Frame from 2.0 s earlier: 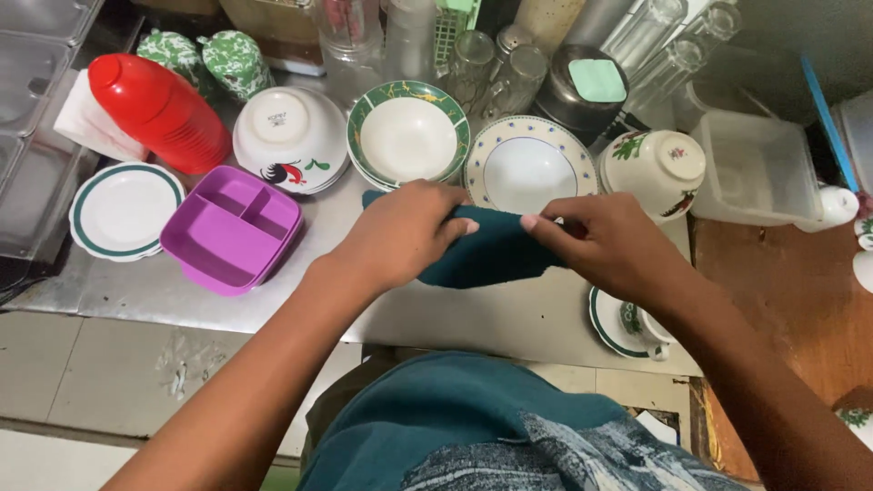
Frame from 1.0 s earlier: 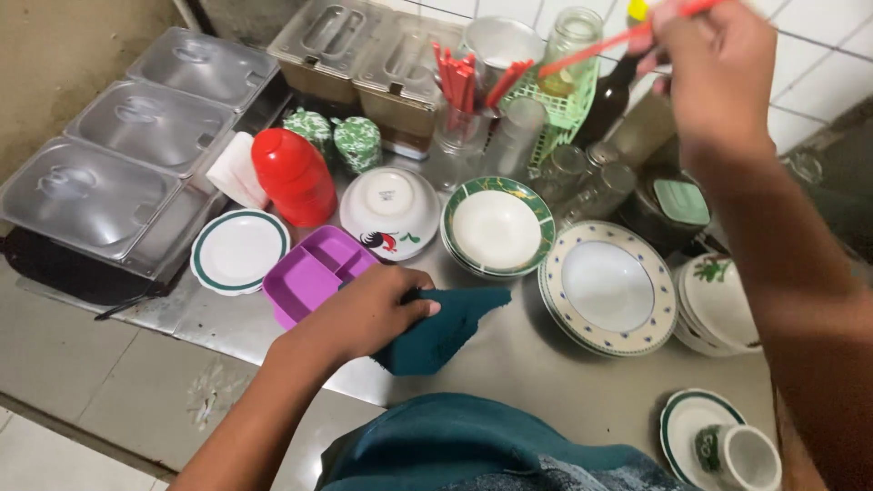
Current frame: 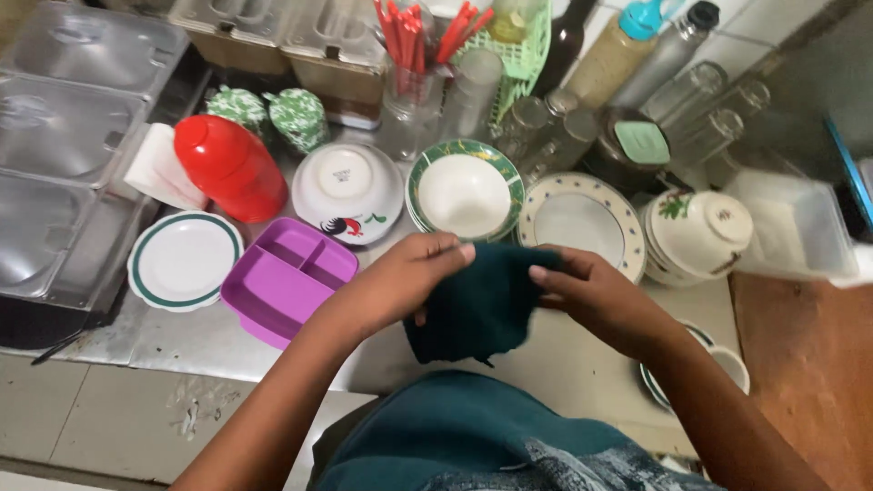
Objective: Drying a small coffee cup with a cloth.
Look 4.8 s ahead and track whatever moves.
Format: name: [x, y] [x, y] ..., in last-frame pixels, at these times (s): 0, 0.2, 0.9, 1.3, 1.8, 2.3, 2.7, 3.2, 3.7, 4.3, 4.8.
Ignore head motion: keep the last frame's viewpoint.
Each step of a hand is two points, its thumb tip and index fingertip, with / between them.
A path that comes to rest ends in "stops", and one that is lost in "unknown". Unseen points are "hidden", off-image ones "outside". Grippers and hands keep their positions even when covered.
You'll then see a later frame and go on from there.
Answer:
dark teal cloth: [477, 303] [502, 305] [544, 337] [657, 364] [692, 374] [696, 379] [692, 376] [627, 363] [567, 356] [637, 328] [674, 319]
small white cup with green pattern: [723, 371] [723, 371] [723, 371] [723, 371] [726, 351] [763, 348] [739, 334] [675, 323] [605, 316] hidden hidden
left hand: [471, 256]/[472, 275] [501, 258]/[496, 275] [553, 353]/[541, 317] [680, 378]/[648, 347] [712, 393]/[681, 369] [716, 401]/[685, 374] [710, 399]/[679, 371] [641, 387]/[611, 349] [580, 378]/[558, 345] [646, 333]/[638, 311] [690, 319]/[640, 288]
right hand: [530, 279]/[513, 269] [544, 284]/[526, 262] [688, 381]/[695, 389] [684, 362]/[662, 381] [698, 357]/[687, 378] [735, 362]/[749, 366] [737, 341]/[717, 358] [666, 331]/[651, 362] [607, 329]/[595, 360] [666, 331]/[616, 320] [697, 319]/[670, 310]

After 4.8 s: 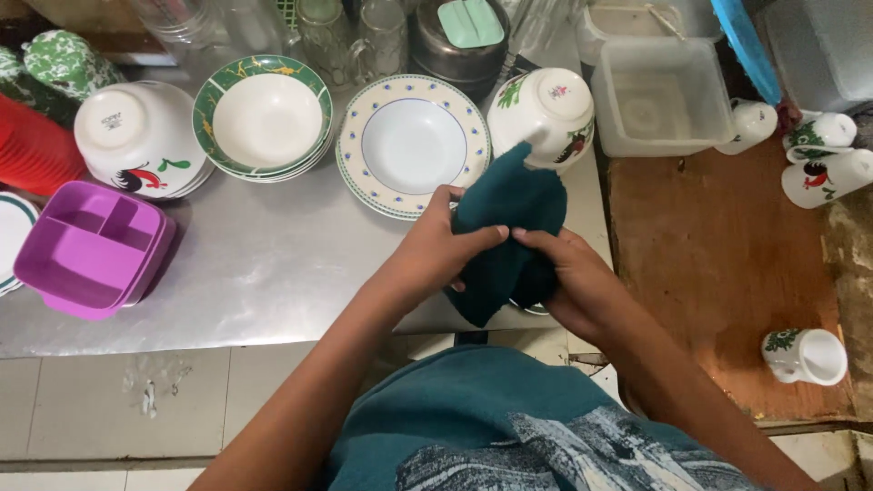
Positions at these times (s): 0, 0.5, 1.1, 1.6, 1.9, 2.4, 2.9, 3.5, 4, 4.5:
dark teal cloth: [505, 232] [508, 236] [469, 235] [550, 287] [579, 301] [588, 302] [596, 303] [463, 289] [347, 248] [327, 252]
small white cup with green pattern: hidden hidden hidden [448, 233] [448, 233] [443, 221] [445, 232] [311, 199] [220, 171] [172, 165]
left hand: [505, 230]/[474, 204] [511, 277]/[472, 175] [416, 233]/[427, 200] [507, 246]/[516, 224] [449, 231]/[449, 218] [472, 262]/[413, 213] [423, 249]/[425, 267] [276, 237]/[277, 217] [192, 222]/[178, 215] [151, 209]/[123, 188]
right hand: [527, 228]/[509, 223] [507, 235]/[508, 211] [524, 237]/[520, 167] [581, 251]/[539, 234] [573, 268]/[538, 256] [636, 303]/[607, 293] [618, 311]/[595, 307] [475, 255]/[443, 251] [349, 186]/[305, 183] [331, 190]/[289, 182]

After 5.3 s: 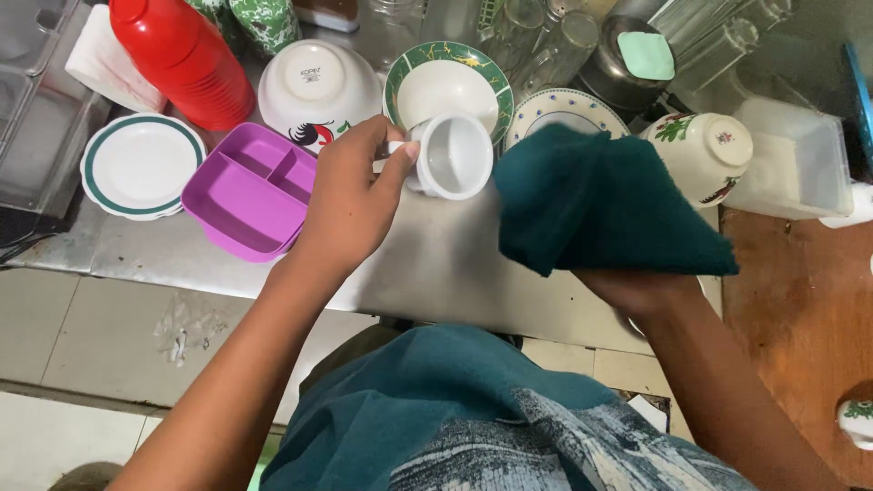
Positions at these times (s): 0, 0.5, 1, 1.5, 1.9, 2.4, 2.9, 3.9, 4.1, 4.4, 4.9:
dark teal cloth: [603, 205] [559, 205] [524, 198] [500, 200] [505, 222] [511, 220] [502, 239] [494, 229] [493, 218] [481, 183] [492, 208]
small white cup with green pattern: [450, 155] [477, 184] [490, 158] [480, 151] [484, 168] [470, 203] [465, 200] [454, 196] [452, 193] [427, 167] [453, 193]
left hand: [412, 144]/[403, 154] [464, 157]/[448, 164] [489, 166]/[471, 169] [482, 157]/[465, 162] [480, 151]/[487, 145] [459, 173]/[474, 177] [463, 165]/[472, 171] [452, 158]/[466, 167] [441, 155]/[458, 163] [401, 125]/[428, 137] [438, 152]/[459, 171]
right hand: [609, 192]/[577, 173] [514, 234]/[517, 191] [482, 244]/[478, 218] [475, 215]/[481, 199] [483, 247]/[478, 243] [474, 233]/[464, 251] [478, 262]/[475, 259] [467, 241]/[462, 238] [464, 234]/[462, 228] [470, 229]/[490, 187] [484, 230]/[492, 198]

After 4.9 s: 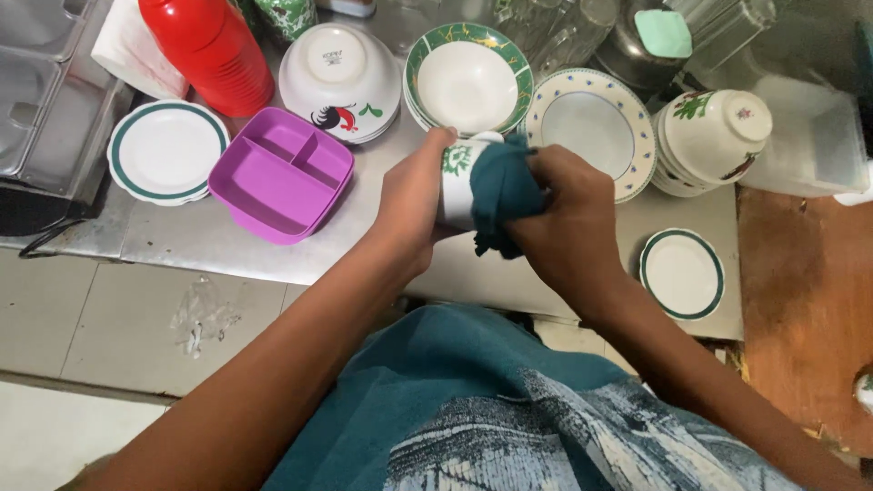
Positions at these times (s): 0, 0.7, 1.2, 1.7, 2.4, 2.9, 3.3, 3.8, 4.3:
dark teal cloth: [505, 191] [527, 205] [480, 177] [505, 179] [501, 211] [507, 206] [511, 204] [517, 212] [521, 210]
small white cup with green pattern: [464, 177] [489, 170] [437, 157] [459, 161] [466, 183] [467, 182] [475, 180] stops
left hand: [448, 135]/[469, 155] [485, 128]/[488, 147] [409, 103]/[439, 129] [448, 117]/[453, 134] [461, 135]/[464, 151] [455, 135]/[458, 155] [467, 132]/[463, 151] [472, 133]/[472, 153] [468, 131]/[469, 144]
right hand: [497, 214]/[505, 181] [498, 212]/[485, 223] [473, 220]/[481, 163] [487, 201]/[481, 199] [490, 211]/[475, 216] [495, 216]/[481, 205] [501, 223]/[493, 212] [504, 216]/[498, 204] [500, 223]/[501, 205]

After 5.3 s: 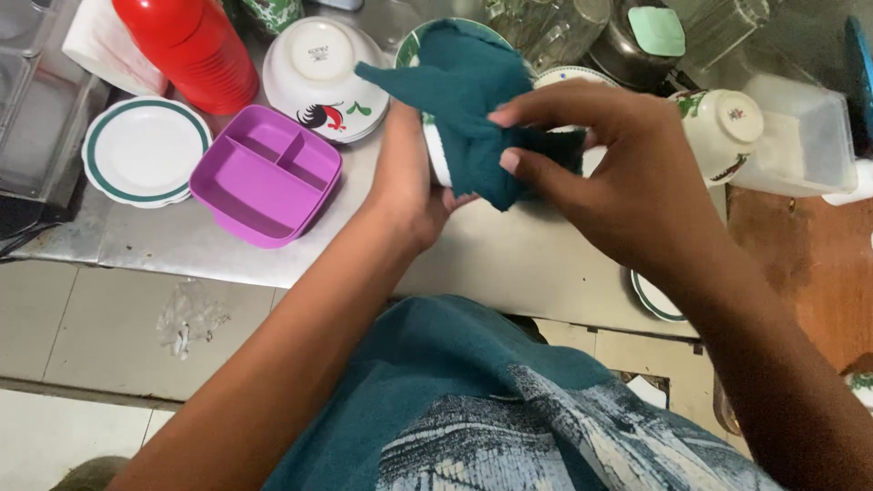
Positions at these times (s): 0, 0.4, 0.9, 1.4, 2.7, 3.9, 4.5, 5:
dark teal cloth: [475, 112] [522, 128] [481, 132] [488, 126] [527, 236] [582, 220] [516, 242] [564, 192]
small white cup with green pattern: [436, 150] [464, 155] [444, 143] [436, 140] [489, 151] [494, 151] [498, 158] [465, 131]
left hand: [405, 76]/[469, 92] [466, 70]/[500, 100] [395, 35]/[448, 63] [383, 35]/[449, 54] [471, 86]/[481, 116] [490, 90]/[485, 109] [505, 102]/[490, 120] [440, 70]/[465, 100]
right hand: [512, 168]/[507, 110] [507, 164]/[524, 86] [517, 147]/[507, 106] [521, 137]/[503, 122] [508, 164]/[502, 179] [509, 170]/[502, 189] [506, 194]/[492, 207] [539, 164]/[526, 129]

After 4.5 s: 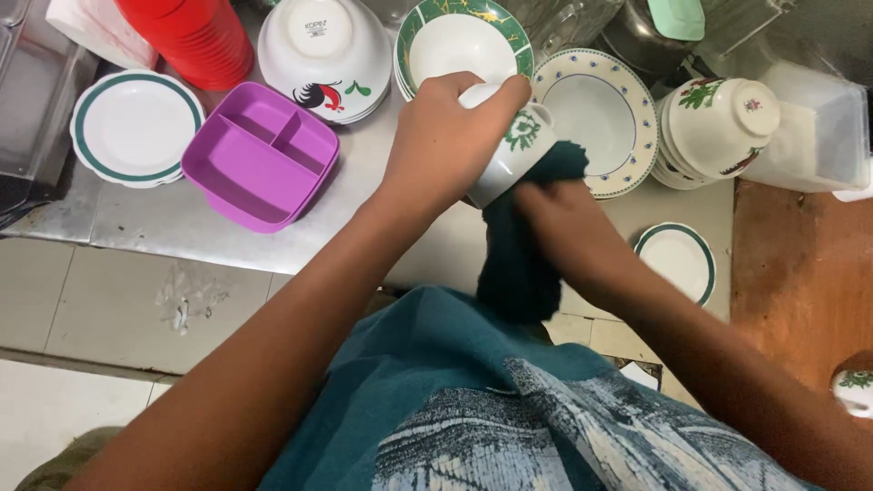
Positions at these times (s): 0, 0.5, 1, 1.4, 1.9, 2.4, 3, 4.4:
dark teal cloth: [525, 235] [579, 184] [534, 156] [495, 203] [557, 134] [503, 203] [515, 157] [506, 187]
small white cup with green pattern: [509, 147] [475, 118] [484, 132] [478, 130] [456, 120] [470, 163] [455, 154] [460, 168]
left hand: [518, 88]/[501, 106] [450, 53]/[474, 85] [462, 71]/[478, 106] [466, 58]/[482, 96] [450, 52]/[461, 87] [466, 104]/[477, 139] [451, 96]/[459, 127] [448, 100]/[462, 127]
right hand: [516, 185]/[501, 199] [554, 155]/[539, 117] [530, 173]/[516, 120] [494, 146]/[501, 133] [567, 113]/[526, 119] [493, 199]/[497, 161] [509, 165]/[520, 120] [488, 205]/[508, 149]

